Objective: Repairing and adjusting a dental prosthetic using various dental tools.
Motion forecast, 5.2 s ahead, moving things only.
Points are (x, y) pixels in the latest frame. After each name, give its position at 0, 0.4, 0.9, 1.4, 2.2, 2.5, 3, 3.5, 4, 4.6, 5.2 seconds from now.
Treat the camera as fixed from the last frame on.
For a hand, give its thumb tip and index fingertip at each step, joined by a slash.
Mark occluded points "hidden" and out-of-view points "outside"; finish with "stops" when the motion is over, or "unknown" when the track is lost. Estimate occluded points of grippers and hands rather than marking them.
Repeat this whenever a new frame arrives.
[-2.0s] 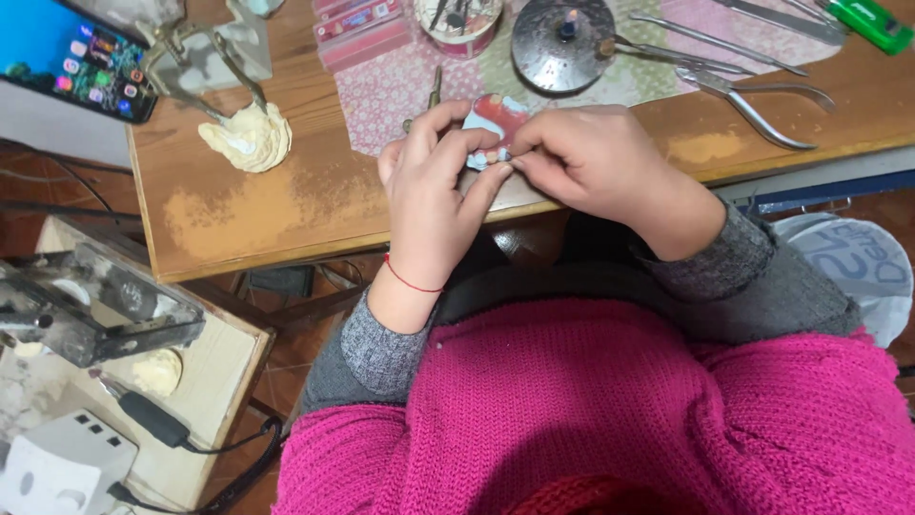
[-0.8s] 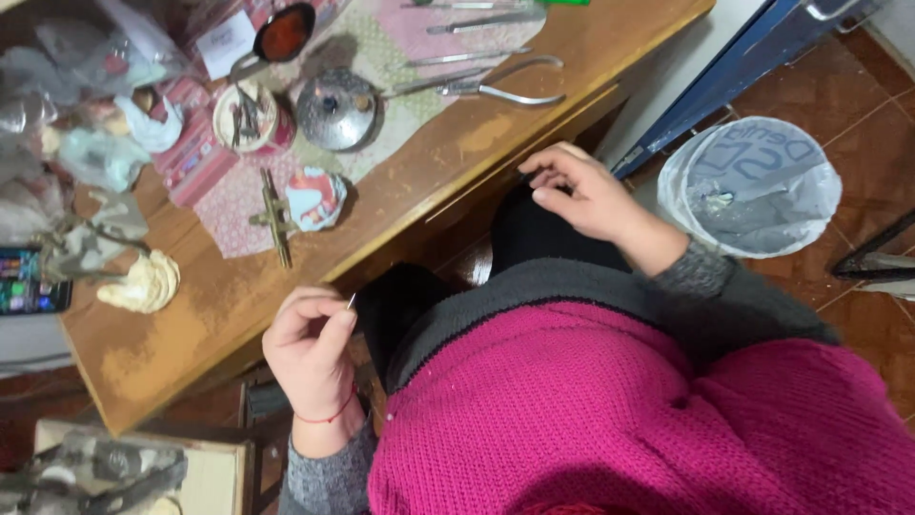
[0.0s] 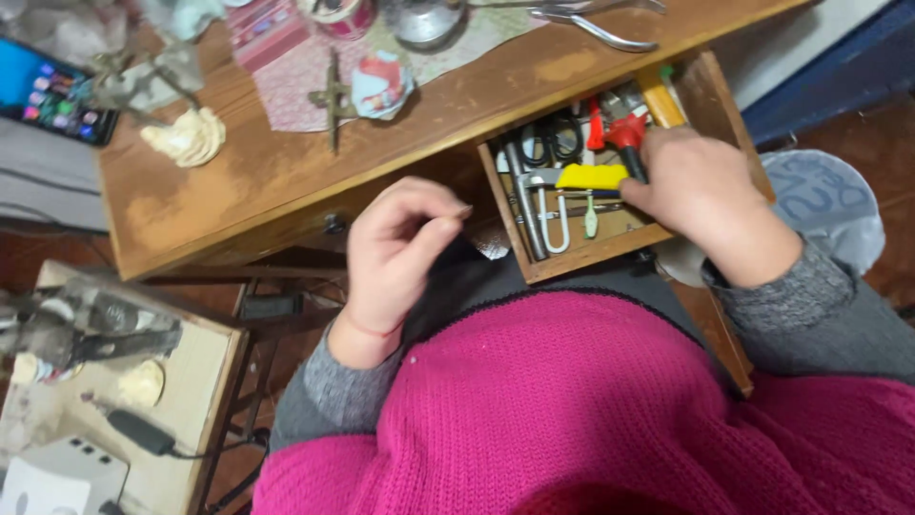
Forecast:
small metal wire clasp: (466, 217) (591, 181) (749, 156) (751, 146) (747, 152) (777, 216) (728, 196) (503, 147) (428, 173) (419, 169) (377, 170)
wooden tool drawer: (622, 175) (622, 175) (622, 175) (622, 175) (622, 175) (622, 175) (622, 175) (622, 175) (597, 122) (519, 99) (519, 99)
red and black wire cutters: (628, 136) (738, 191) (739, 213) (734, 207) (732, 211) (753, 255) (768, 233) (627, 142) (637, 104) hidden hidden
steel pliers: (593, 20) (593, 20) (593, 20) (593, 20) (593, 20) (593, 20) (593, 20) (593, 20) (593, 20) (623, 37) (451, 137)
left hand: (452, 218)/(449, 213) (568, 188)/(574, 174) (724, 168)/(724, 164) (727, 158)/(726, 155) (723, 164)/(719, 159) (762, 222)/(760, 209) (710, 199)/(704, 191) (497, 161)/(488, 160) (426, 187)/(418, 183) (417, 181)/(404, 181) (375, 186)/(363, 182)
right hand: (623, 187)/(656, 159) (707, 239)/(707, 217) (713, 274)/(688, 240) (707, 256)/(695, 233) (708, 247)/(718, 224) (695, 277)/(694, 237) (705, 249)/(715, 224) (635, 196)/(663, 124) (637, 180)/(682, 78) (673, 72)/(676, 67) (465, 188)/(468, 193)

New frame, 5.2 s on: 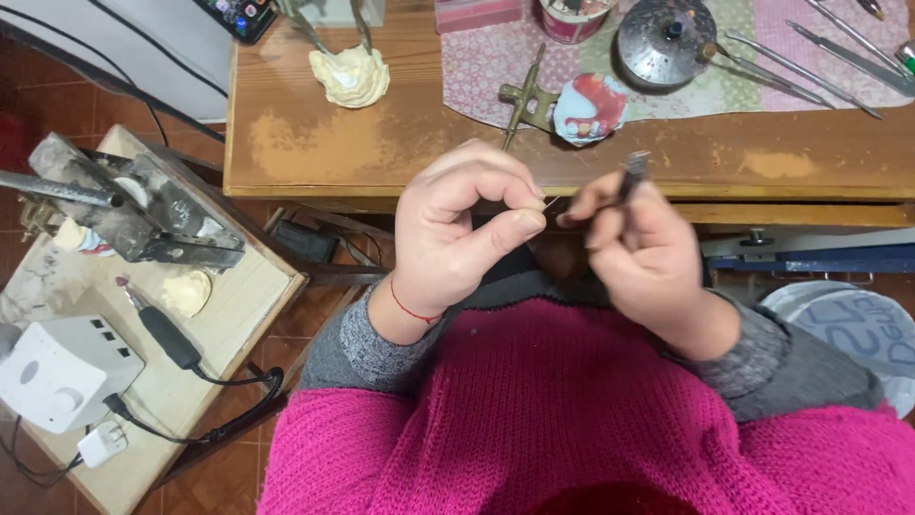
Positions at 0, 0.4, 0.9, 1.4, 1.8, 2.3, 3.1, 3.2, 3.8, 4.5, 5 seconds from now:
small metal wire clasp: (550, 203) (548, 204) (560, 210) (562, 214) (564, 217) (566, 219) (571, 224) (571, 224) (566, 219) (564, 249) (579, 271)
steel pliers: (629, 189) (558, 218) (572, 220) (578, 223) (581, 223) (583, 226) (595, 230) (595, 230) (582, 232) (583, 256) (596, 271)
left hand: (540, 219)/(528, 209) (528, 220)/(523, 208) (544, 225)/(539, 217) (550, 225)/(545, 217) (555, 228)/(549, 217) (557, 230)/(551, 218) (575, 243)/(569, 215) (576, 241)/(568, 213) (564, 230)/(551, 215) (561, 256)/(556, 237) (574, 275)/(579, 256)
right hand: (602, 237)/(606, 246) (558, 235)/(530, 215) (553, 233)/(538, 218) (548, 231)/(541, 220) (552, 233)/(541, 224) (549, 234)/(540, 223) (558, 238)/(557, 235) (557, 236)/(553, 232) (557, 233)/(549, 233) (579, 264)/(578, 279) (582, 294)/(611, 305)

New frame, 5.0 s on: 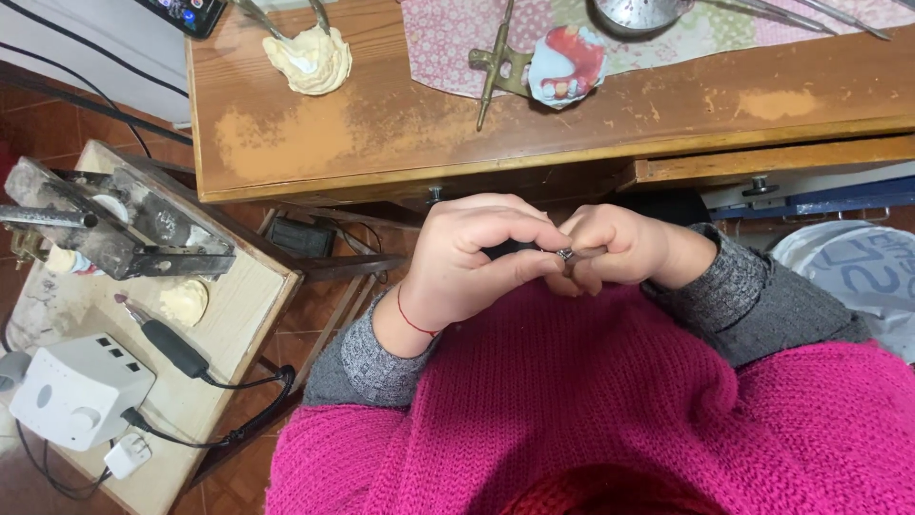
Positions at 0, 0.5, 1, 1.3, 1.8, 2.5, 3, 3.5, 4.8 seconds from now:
small metal wire clasp: (562, 255) (576, 252) (563, 231) (539, 201) (541, 144) (590, 159) (604, 110) (585, 104) (589, 99)
steel pliers: (578, 255) (590, 255) (609, 241) (907, 51) (908, 9) outside stops
left hand: (555, 261)/(557, 242) (558, 263)/(560, 239) (551, 236)/(546, 226) (531, 213)/(527, 207) (537, 143)/(531, 138) (574, 171)/(588, 163) (582, 130)/(564, 108) (579, 113)/(572, 81) (587, 107)/(573, 83)
right hand: (570, 276)/(601, 285) (578, 284)/(604, 288) (606, 272)/(575, 264) (829, 134)/(823, 112) (891, 84)/(909, 59) (603, 172)/(597, 159) (619, 119)/(625, 114) (595, 100)/(608, 101) (631, 93)/(630, 79)

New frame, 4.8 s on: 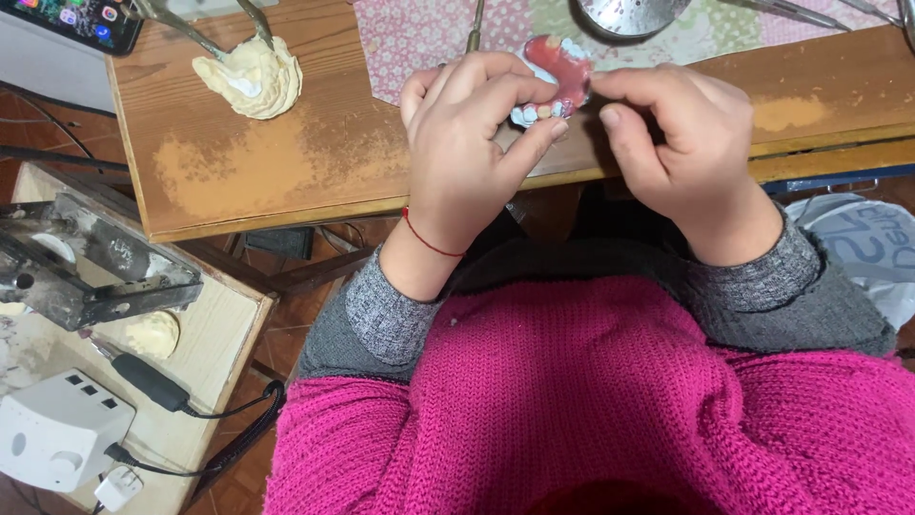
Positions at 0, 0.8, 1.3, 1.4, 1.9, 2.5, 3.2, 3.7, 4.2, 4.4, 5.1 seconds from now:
metal wax spatula: (789, 10) (789, 10) (789, 10) (789, 10) (789, 10) (789, 10) (789, 10) (774, 5) (836, 34) outside outside
right hand: (609, 104)/(607, 90) (574, 116)/(576, 104) (574, 118)/(575, 104) (573, 119)/(575, 103) (573, 117)/(577, 103) (582, 122)/(595, 80) (844, 34)/(877, 8) (830, 50)/(817, 58) (750, 45)/(789, 19) (764, 6)/outside outside

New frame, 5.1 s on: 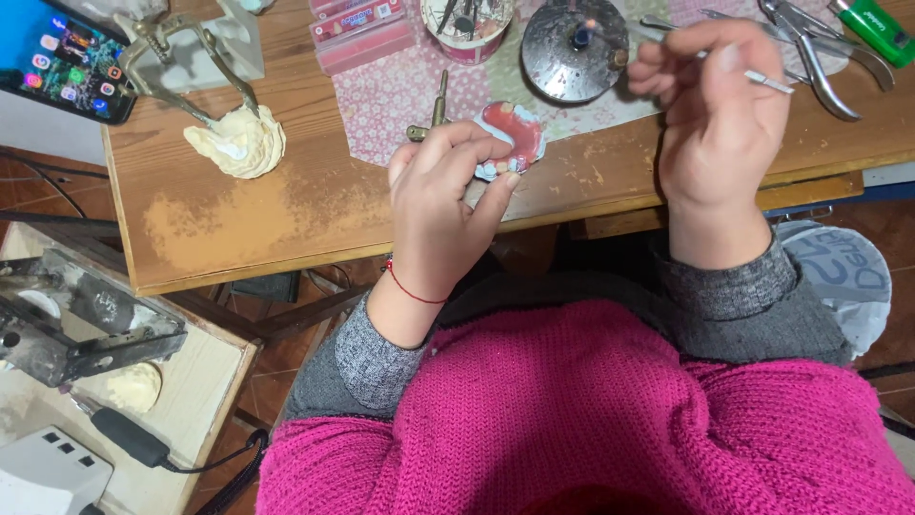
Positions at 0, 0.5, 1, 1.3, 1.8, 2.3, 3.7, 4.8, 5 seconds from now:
metal wax spatula: (701, 57) (793, 5) (674, 63) (657, 83) (553, 228) (547, 233) (558, 234) (639, 108) (634, 110)
right hand: (719, 48)/(684, 52) outside/(695, 5) (745, 50)/(691, 62) (730, 72)/(686, 80) (597, 220)/(590, 208) (576, 227)/(568, 223) (575, 240)/(573, 230) (685, 86)/(652, 81) (684, 87)/(651, 81)

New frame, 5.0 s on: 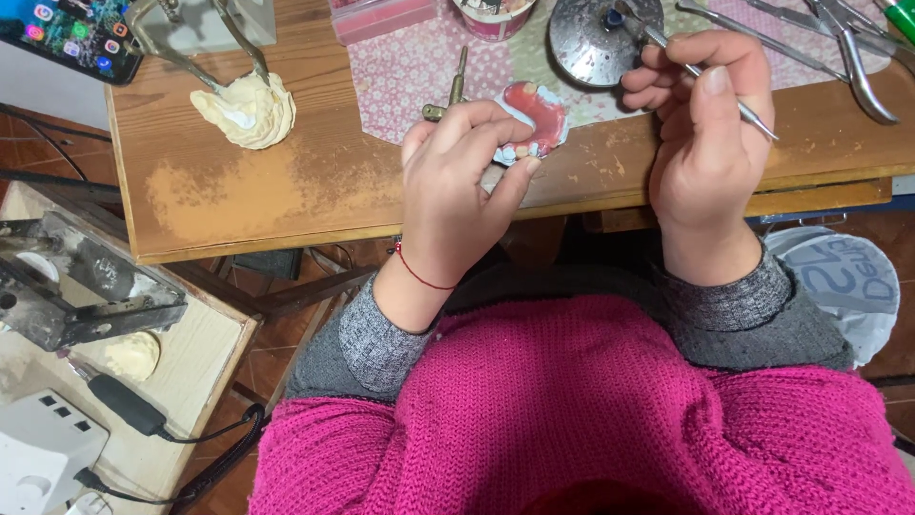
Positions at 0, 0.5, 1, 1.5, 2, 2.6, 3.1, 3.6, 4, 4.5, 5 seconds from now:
metal wax spatula: (696, 73) (601, 205) (588, 214) (589, 225) (587, 228) (586, 230) (597, 211) outside (848, 9) (614, 217) (603, 223)
right hand: (718, 70)/(683, 63) (604, 196)/(592, 184) (570, 215)/(564, 198) (569, 220)/(564, 206) (567, 229)/(567, 219) (565, 232)/(565, 221) (581, 225)/(578, 217) outside outside/(739, 21) (593, 223)/(596, 200) (579, 227)/(582, 211)

